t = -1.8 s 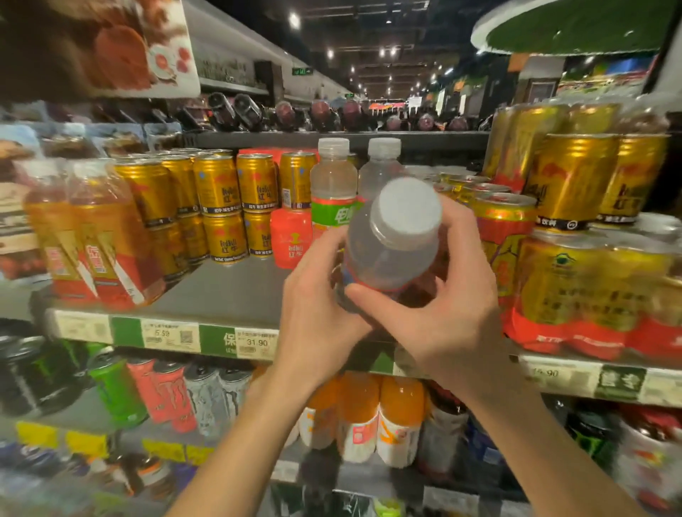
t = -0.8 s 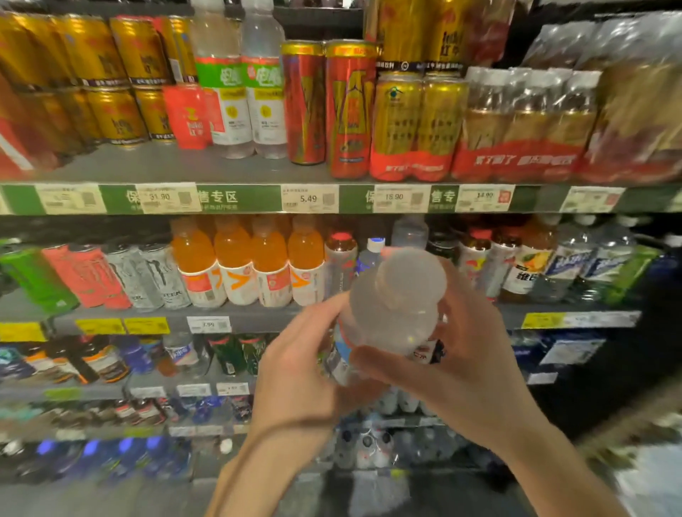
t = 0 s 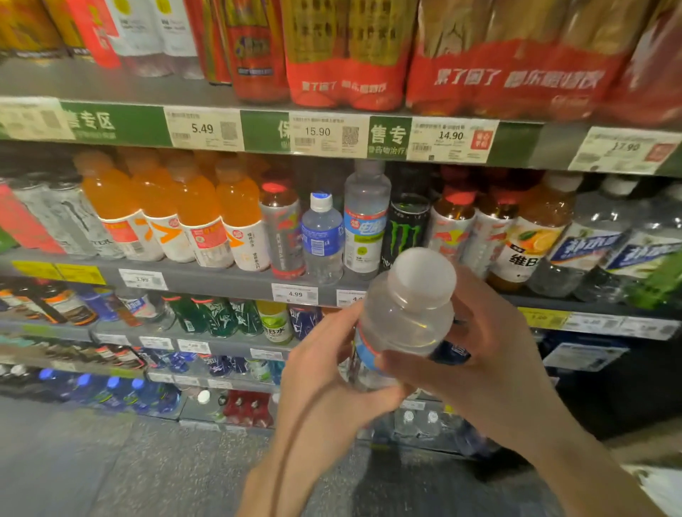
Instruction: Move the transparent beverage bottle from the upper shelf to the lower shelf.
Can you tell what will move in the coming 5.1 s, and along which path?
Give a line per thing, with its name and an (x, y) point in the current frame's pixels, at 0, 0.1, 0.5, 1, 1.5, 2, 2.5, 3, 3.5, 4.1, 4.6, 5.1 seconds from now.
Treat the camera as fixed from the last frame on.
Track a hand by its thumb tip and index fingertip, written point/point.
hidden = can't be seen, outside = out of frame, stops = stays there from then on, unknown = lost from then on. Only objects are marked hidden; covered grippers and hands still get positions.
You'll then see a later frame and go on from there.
clear bottle with blue label: (400, 320) (415, 318) (449, 320) (412, 306) (373, 289) (424, 289) (442, 291) (457, 289) (429, 238) (409, 221) stops
black Monster energy can: (406, 226) (406, 226) (406, 226) (406, 226) (406, 226) (406, 226) (415, 230) (404, 255) (320, 266) (317, 277) (324, 268) (342, 260)
left hand: (403, 389)/(389, 317) (421, 385)/(399, 315) (436, 380)/(406, 303) (390, 348)/(390, 318) (377, 332)/(380, 304) (385, 248)/(383, 234) (424, 239)/(421, 187) (431, 269)/(409, 229) (334, 251)/(307, 226) (337, 268)/(316, 236) (342, 259)/(324, 230) (361, 251)/(341, 222)
right hand: (374, 368)/(396, 258) (392, 363)/(412, 261) (426, 348)/(443, 269) (396, 319)/(412, 255) (357, 296)/(382, 243) (411, 290)/(434, 244) (431, 296)/(453, 247) (441, 293)/(469, 248) (409, 240)/(445, 190) (388, 217)/(422, 171) (391, 216)/(420, 174) (390, 202)/(424, 198)

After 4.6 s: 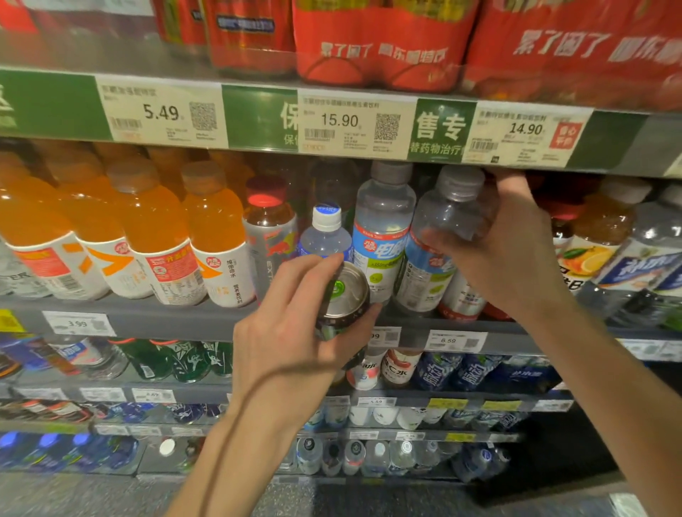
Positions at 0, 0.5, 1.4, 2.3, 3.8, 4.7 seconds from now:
black Monster energy can: (342, 309) (370, 297) (360, 343) outside outside outside
left hand: (370, 298)/(339, 257) (397, 287)/(363, 247) (425, 355)/(332, 222) outside outside outside
right hand: (419, 236)/(456, 182) (412, 218)/(452, 211) (335, 370)/(348, 292) outside outside outside

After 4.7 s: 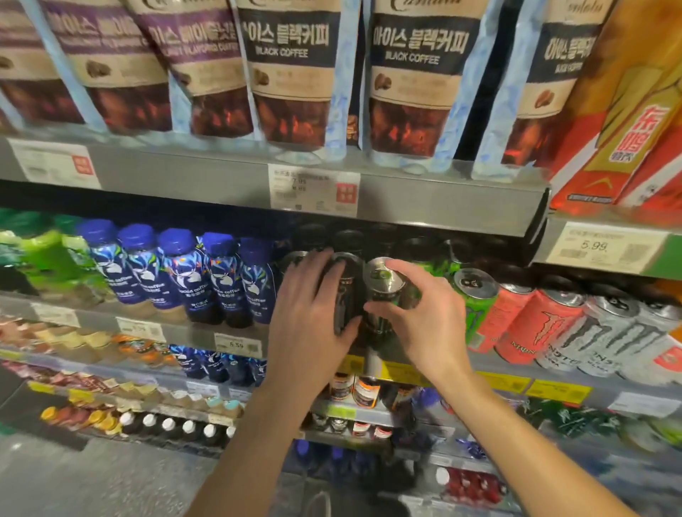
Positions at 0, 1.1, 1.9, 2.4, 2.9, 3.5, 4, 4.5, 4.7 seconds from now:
left hand: (356, 320)/(336, 265) (351, 297)/(348, 263) (397, 286)/(393, 261) (554, 359)/(549, 340) outside outside outside outside outside
right hand: (363, 303)/(382, 262) (365, 298)/(386, 258) (393, 310)/(401, 282) (589, 359)/(582, 338) outside outside outside outside outside

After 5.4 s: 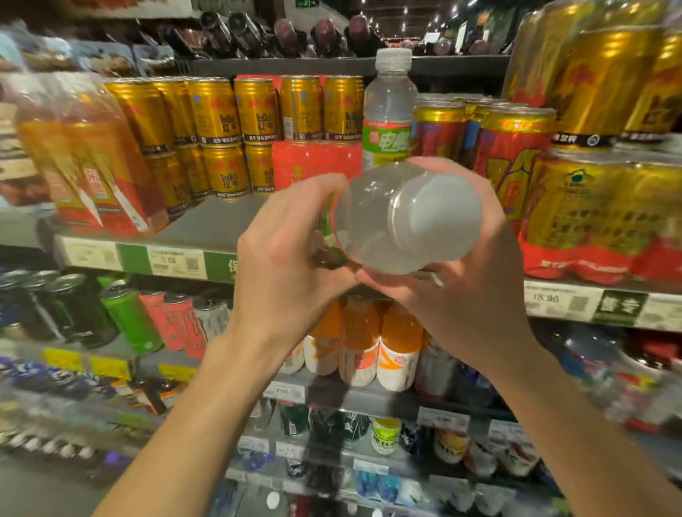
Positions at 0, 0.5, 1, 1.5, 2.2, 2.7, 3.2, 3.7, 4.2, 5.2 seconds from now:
clear bottle with green label: (384, 219) (398, 359) (465, 476) (551, 483) (545, 436) (516, 418) (476, 362) (455, 350) (441, 343) (446, 343)
red-capped Red Bull bottle with silver label: (437, 368) (437, 368) (437, 368) (437, 368) (449, 360) (438, 368) (389, 413) (396, 431) (404, 436) (460, 453)
left hand: (381, 255)/(340, 185) (379, 403)/(356, 324) outside/(436, 450) outside/(539, 474) (472, 376)/(449, 323) (465, 393)/(442, 331) (438, 437)/(391, 368) (422, 453)/(404, 390) (431, 455)/(413, 398) (505, 486)/(488, 407)
right hand: (353, 272)/(425, 160) (371, 439)/(426, 331) outside/(479, 432) outside/(565, 433) (547, 458)/(554, 380) (518, 439)/(532, 367) (463, 378)/(494, 329) (440, 365)/(465, 316) (430, 338)/(443, 313) (469, 503)/(462, 414)

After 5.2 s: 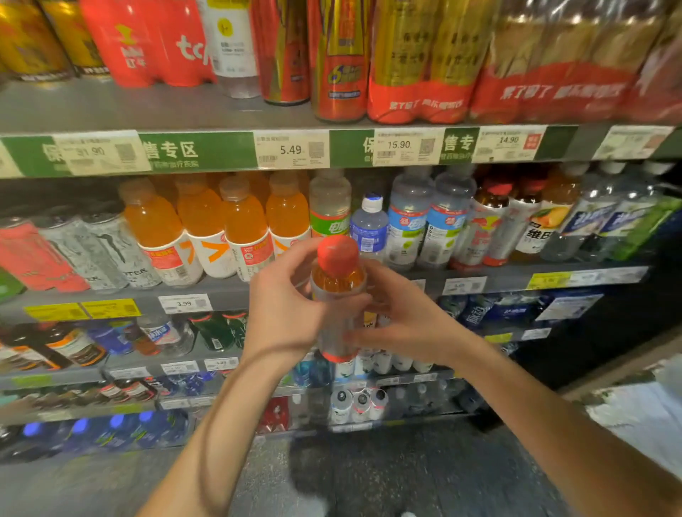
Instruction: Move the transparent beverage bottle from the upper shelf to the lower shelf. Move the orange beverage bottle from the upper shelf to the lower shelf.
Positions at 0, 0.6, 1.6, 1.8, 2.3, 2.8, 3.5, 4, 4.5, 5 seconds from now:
red-capped Red Bull bottle with silver label: (339, 298) (544, 280) (614, 264) (623, 254) (646, 237) (618, 228) (543, 220) (530, 220) stops
orange vitamin B drink bottle: (550, 215) (550, 215) (550, 215) (549, 206) (545, 222) (567, 241) (519, 266) (522, 272) (540, 274) (533, 288)
left hand: (367, 307)/(347, 245) (585, 338)/(527, 274) (610, 217)/(589, 207) (604, 210)/(585, 165) (619, 201)/(580, 186) (671, 177)/(605, 174) (595, 211)/(549, 205) (601, 221)/(555, 218) (627, 219)/(579, 216) (657, 238)/(602, 220)
right hand: (347, 333)/(338, 268) (534, 315)/(548, 249) (629, 280)/(647, 220) (642, 269)/(657, 210) (675, 251)/(680, 190) (649, 243)/(670, 181) (561, 233)/(580, 181) (554, 218)/(566, 168) (574, 213)/(579, 173) (574, 313)/(552, 259)

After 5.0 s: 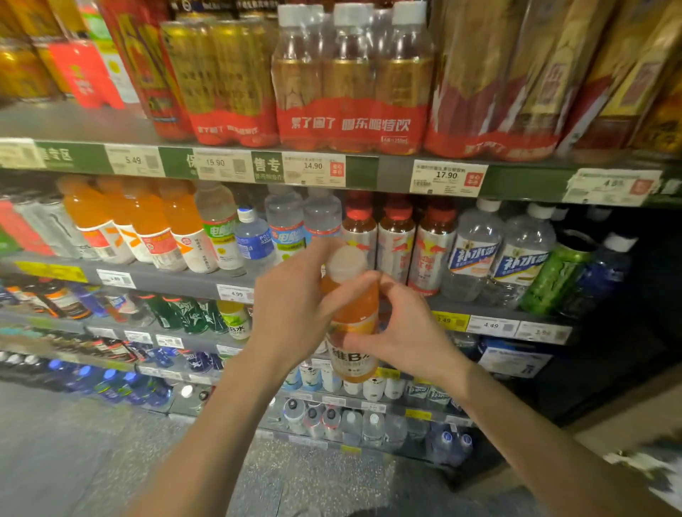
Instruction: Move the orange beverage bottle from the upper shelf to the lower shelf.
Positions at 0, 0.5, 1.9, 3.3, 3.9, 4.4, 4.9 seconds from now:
orange vitamin B drink bottle: (352, 314) (208, 347) (275, 382) (322, 380) (319, 370) (306, 337) (306, 329)
clear bottle with white grapefruit label: hidden hidden (274, 337) (310, 316) (261, 360) (248, 381) (243, 385)
left hand: (372, 272)/(350, 249) (215, 393)/(226, 322) (276, 414)/(276, 369) (314, 345)/(296, 314) (262, 395)/(245, 365) (250, 406)/(240, 380) (247, 405)/(235, 381)
right hand: (331, 340)/(345, 285) (199, 372)/(215, 327) (261, 408)/(281, 370) (316, 382)/(327, 364) (309, 372)/(325, 356) (293, 338)/(314, 322) (292, 324)/(315, 314)

